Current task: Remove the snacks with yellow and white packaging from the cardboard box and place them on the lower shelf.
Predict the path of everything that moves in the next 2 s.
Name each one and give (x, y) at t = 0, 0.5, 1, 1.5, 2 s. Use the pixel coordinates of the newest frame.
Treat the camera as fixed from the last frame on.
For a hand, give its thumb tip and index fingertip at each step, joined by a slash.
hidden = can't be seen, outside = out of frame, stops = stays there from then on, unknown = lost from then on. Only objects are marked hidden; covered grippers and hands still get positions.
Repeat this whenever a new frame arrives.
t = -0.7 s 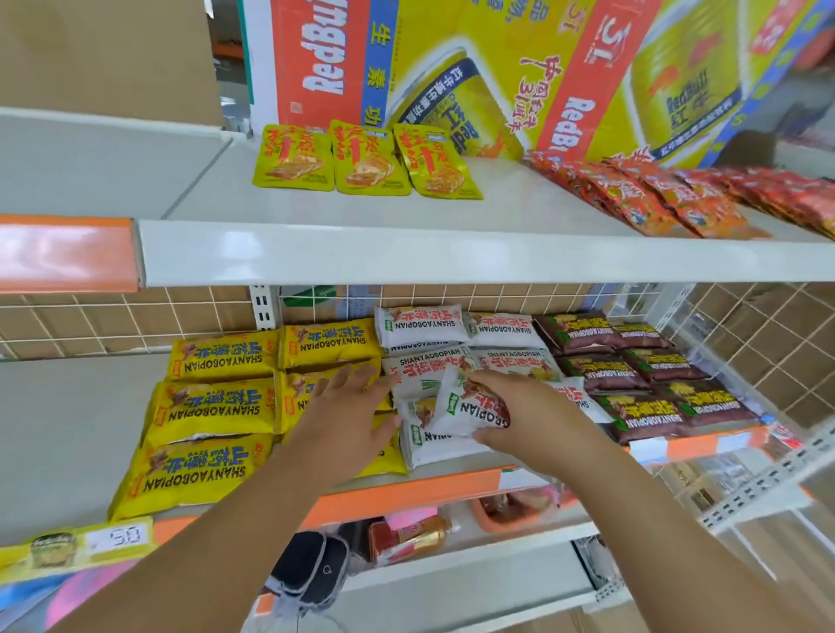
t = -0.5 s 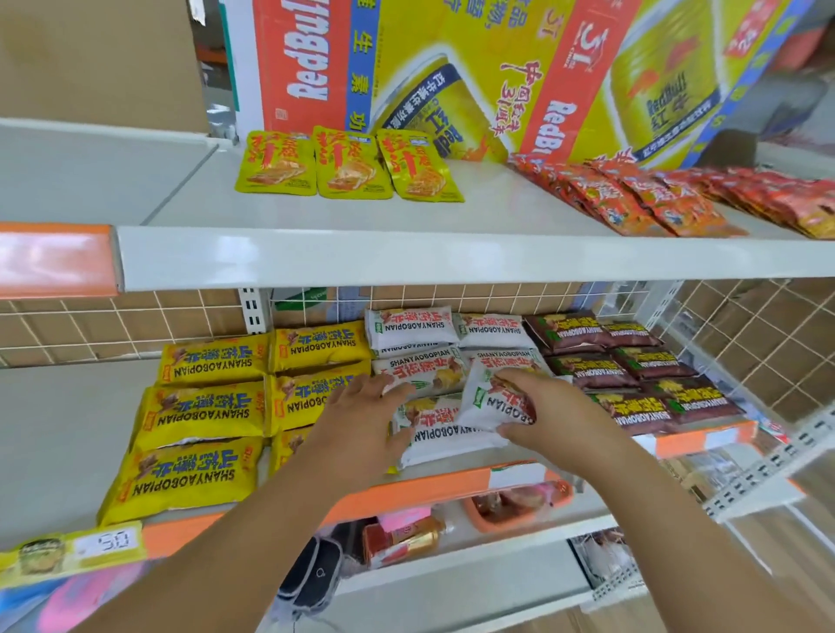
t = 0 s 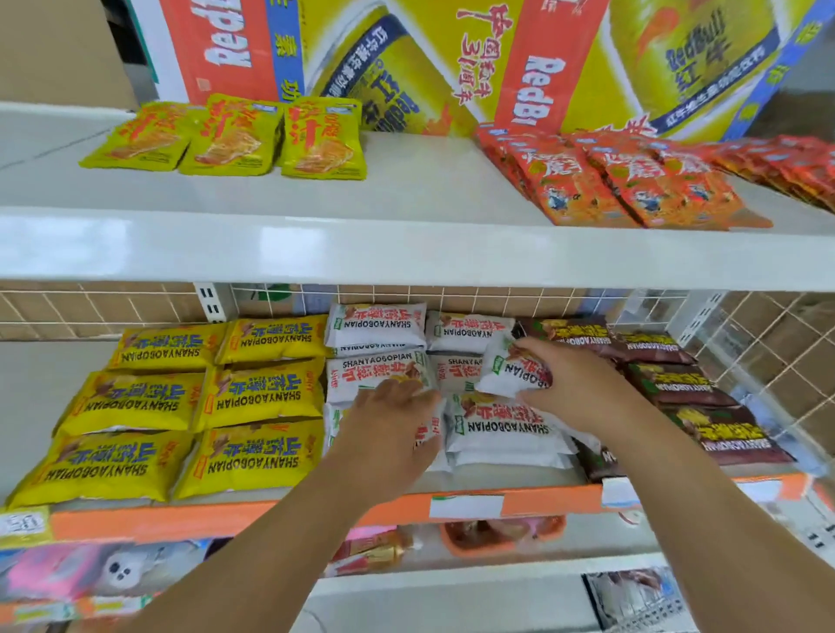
white snack packet: (519, 369) (475, 326) (460, 321) stops
left hand: (435, 439)/(435, 400) (421, 419)/(407, 385) (424, 410)/(410, 383) stops
right hand: (514, 395)/(513, 333) (480, 344)/(468, 298) (455, 343)/(440, 296) (455, 346)/(440, 297) (444, 345)/(438, 294)

